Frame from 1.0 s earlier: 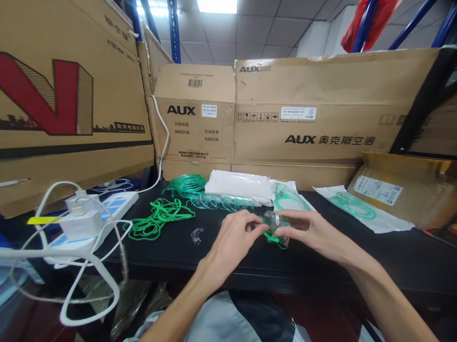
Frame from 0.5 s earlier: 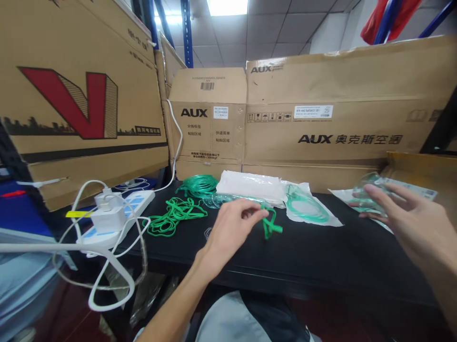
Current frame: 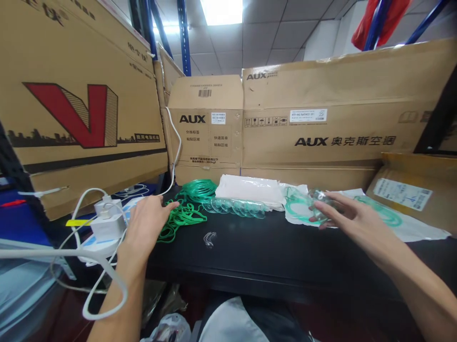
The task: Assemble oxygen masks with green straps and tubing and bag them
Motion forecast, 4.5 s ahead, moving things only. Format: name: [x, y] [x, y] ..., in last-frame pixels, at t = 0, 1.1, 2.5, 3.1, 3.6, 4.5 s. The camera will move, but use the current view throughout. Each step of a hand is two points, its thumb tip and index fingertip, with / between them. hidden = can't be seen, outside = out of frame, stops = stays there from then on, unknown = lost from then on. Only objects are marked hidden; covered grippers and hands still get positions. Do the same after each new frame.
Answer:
clear green oxygen mask: [323, 208] [279, 226] [281, 229] [283, 236] [279, 237] [279, 238]
small metal nose clip: hidden [274, 224] [276, 215] [275, 230] [266, 234] [263, 239]
left hand: [179, 199]/[171, 201] [274, 223]/[282, 228] [277, 220]/[279, 224] [281, 237]/[283, 224] [272, 242]/[271, 230] [267, 244]/[264, 239]
right hand: [314, 203]/[312, 197] [283, 225]/[272, 210] [280, 221]/[271, 210] [278, 223]/[268, 219] [275, 233]/[270, 230] [275, 235]/[272, 231]

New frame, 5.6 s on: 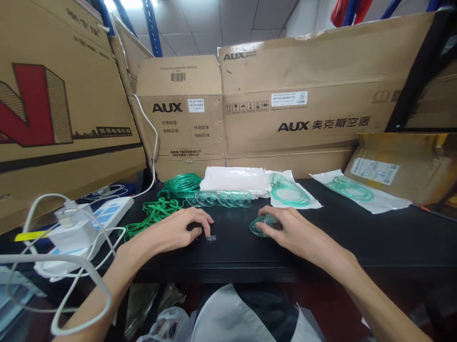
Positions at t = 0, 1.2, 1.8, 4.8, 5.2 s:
clear green oxygen mask: [264, 225] [264, 187] [254, 196] hidden hidden
white and clear packaging bag: [291, 191] [291, 191] [291, 191] [238, 170] [240, 178]
left hand: [204, 228]/[209, 237] [224, 213]/[226, 209] [232, 197]/[235, 190] [213, 166]/[209, 166] [220, 175]/[220, 170]
right hand: [261, 224]/[258, 218] [259, 190]/[258, 184] [252, 198]/[244, 191] unknown

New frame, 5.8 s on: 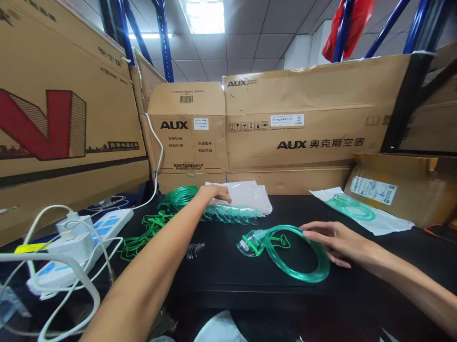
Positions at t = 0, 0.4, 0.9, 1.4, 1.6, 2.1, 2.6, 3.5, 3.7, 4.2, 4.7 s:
coil of green tubing: [297, 253] [295, 253] [296, 259] [295, 258] [295, 259] [295, 260] [294, 261] [293, 260] [291, 258] [295, 255] [304, 259]
clear green oxygen mask: [251, 244] [251, 244] [251, 244] [256, 249] [251, 249] [252, 254] [261, 256] [251, 239] [248, 236] hidden hidden
green elastic strap: [276, 241] [276, 241] [276, 241] [276, 241] hidden hidden hidden [263, 247] [261, 252] stops
left hand: [229, 201]/[227, 197] [239, 199]/[238, 196] [264, 200]/[266, 208] [278, 231]/[273, 243] [279, 239]/[266, 247] [284, 249]/[263, 250] [269, 259]/[262, 259] [258, 234]/[254, 239] [257, 228]/[255, 233] [271, 224]/[271, 223] [294, 242]/[289, 232]
right hand: [303, 231]/[301, 233] [292, 228]/[286, 226] [278, 232]/[268, 230] [283, 229]/[274, 232] [281, 231]/[270, 234] [277, 241]/[269, 245] [273, 249]/[266, 255] [270, 240]/[266, 243] [271, 239]/[265, 239] [291, 214]/[288, 223] [328, 237]/[329, 249]

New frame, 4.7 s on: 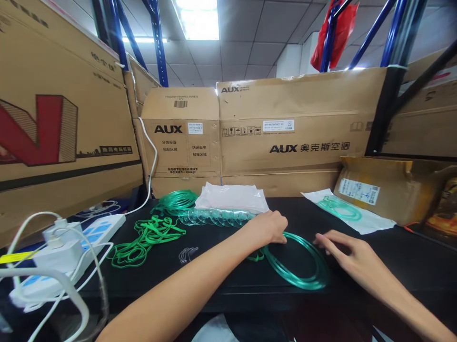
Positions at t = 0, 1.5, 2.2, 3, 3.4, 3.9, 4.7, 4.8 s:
coil of green tubing: [295, 259] [245, 184] [178, 198] hidden hidden hidden hidden hidden
clear green oxygen mask: hidden [235, 251] [235, 251] [241, 247] [262, 234] [275, 235] [270, 237] [269, 235]
green elastic strap: [256, 256] [256, 256] [256, 256] [248, 248] [261, 246] [257, 247] [265, 257] [262, 256]
left hand: [286, 243]/[281, 234] [230, 177]/[230, 181] [171, 189]/[165, 186] [242, 234]/[241, 249] [256, 232]/[263, 230] [247, 243]/[251, 247] [262, 243]/[262, 235] [258, 242]/[259, 239]
right hand: [317, 237]/[318, 249] [316, 223]/[303, 214] [313, 224]/[302, 216] [238, 261]/[232, 229] [255, 224]/[251, 218] [269, 229]/[268, 230] [265, 238]/[261, 235] [263, 236]/[260, 234]

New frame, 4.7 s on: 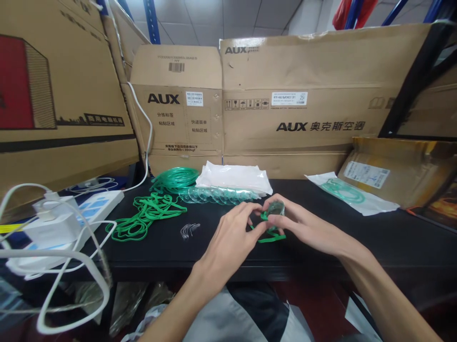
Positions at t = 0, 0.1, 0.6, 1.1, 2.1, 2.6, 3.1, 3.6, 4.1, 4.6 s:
clear green oxygen mask: [274, 215] [274, 213] [270, 215] [268, 220] [288, 203] [262, 216] [271, 216] stops
green elastic strap: [269, 234] [266, 233] [256, 229] [251, 234] [254, 224] [247, 219] [254, 220] [249, 205] [162, 207] [165, 209]
left hand: [266, 221]/[267, 213] [262, 219]/[263, 217] [260, 214]/[262, 214] [254, 210]/[254, 212] [255, 213]/[252, 220] [247, 208]/[243, 214] [261, 231]/[267, 201] [239, 211]/[236, 223] [167, 184]/[163, 197] [156, 200]/[145, 210]
right hand: [270, 216]/[266, 213] [268, 214]/[265, 212] [266, 213]/[258, 208] [264, 215]/[254, 211] [277, 205]/[277, 198] [258, 234]/[257, 235] [271, 225]/[263, 228] [286, 200]/[282, 202] [273, 207]/[265, 189] [273, 212]/[266, 197]

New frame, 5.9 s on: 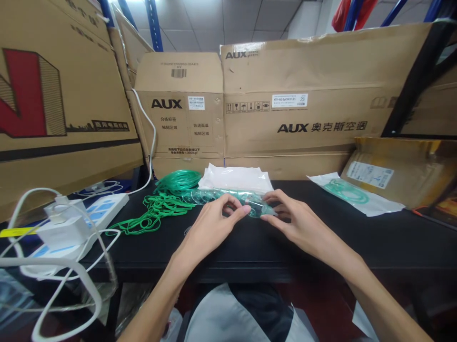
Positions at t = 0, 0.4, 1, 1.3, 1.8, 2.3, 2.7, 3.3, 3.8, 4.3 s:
clear green oxygen mask: [258, 207] [253, 210] [254, 208] [254, 212] [258, 215] [260, 212] [258, 212] [261, 218] [265, 227] [262, 224]
left hand: [250, 207]/[244, 214] [249, 205]/[240, 208] [251, 201]/[255, 202] [253, 209]/[259, 208] [256, 211]/[254, 204] [258, 211]/[256, 209] [258, 211]/[256, 212] [259, 216]/[260, 206] [260, 233]/[260, 217] [252, 234]/[256, 215]
right hand: [265, 217]/[262, 205] [259, 217]/[258, 210] [261, 205]/[256, 198] [260, 210]/[255, 201] [259, 210]/[251, 201] [262, 206]/[255, 195] [261, 210]/[255, 199] [261, 211]/[254, 205] [258, 213]/[257, 221] [257, 221]/[260, 216]

